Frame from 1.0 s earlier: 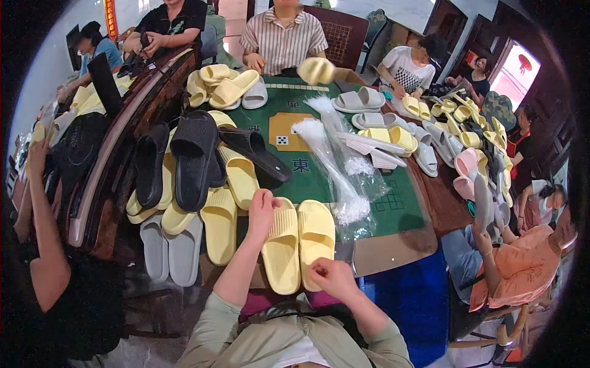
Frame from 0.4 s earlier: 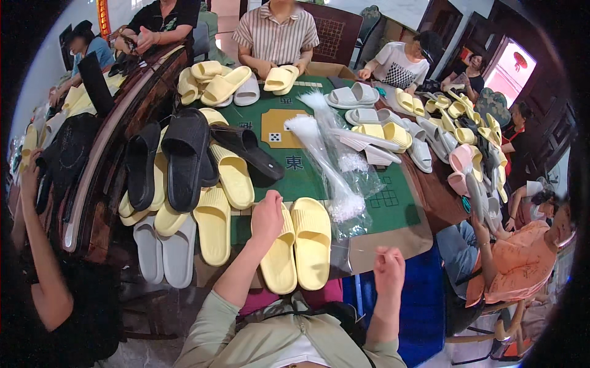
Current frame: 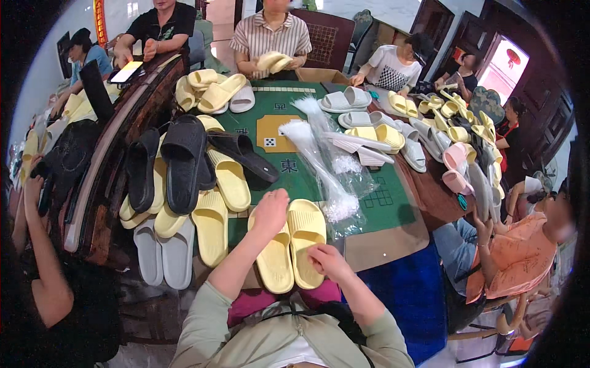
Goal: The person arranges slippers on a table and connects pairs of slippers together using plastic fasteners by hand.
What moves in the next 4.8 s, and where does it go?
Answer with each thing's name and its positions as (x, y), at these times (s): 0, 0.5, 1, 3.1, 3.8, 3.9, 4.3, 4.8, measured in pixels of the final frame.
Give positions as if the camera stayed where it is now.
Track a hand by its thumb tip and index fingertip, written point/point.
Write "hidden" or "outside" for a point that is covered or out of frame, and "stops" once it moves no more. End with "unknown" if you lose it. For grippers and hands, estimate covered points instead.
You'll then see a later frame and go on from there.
thin clear plastic fastener: (293, 216) (303, 225) (298, 227) (289, 202) (291, 202) stops
left hand: (288, 200)/(285, 198) (304, 214)/(302, 214) (304, 216)/(303, 218) (285, 200)/(286, 199) (286, 203)/(286, 201) (285, 202)/(284, 200) (287, 204)/(286, 200) (289, 207)/(289, 204)
right hand: (310, 249)/(310, 256) (302, 238)/(303, 232) (296, 242)/(296, 238) (293, 207)/(294, 208) (294, 207)/(294, 209) stops

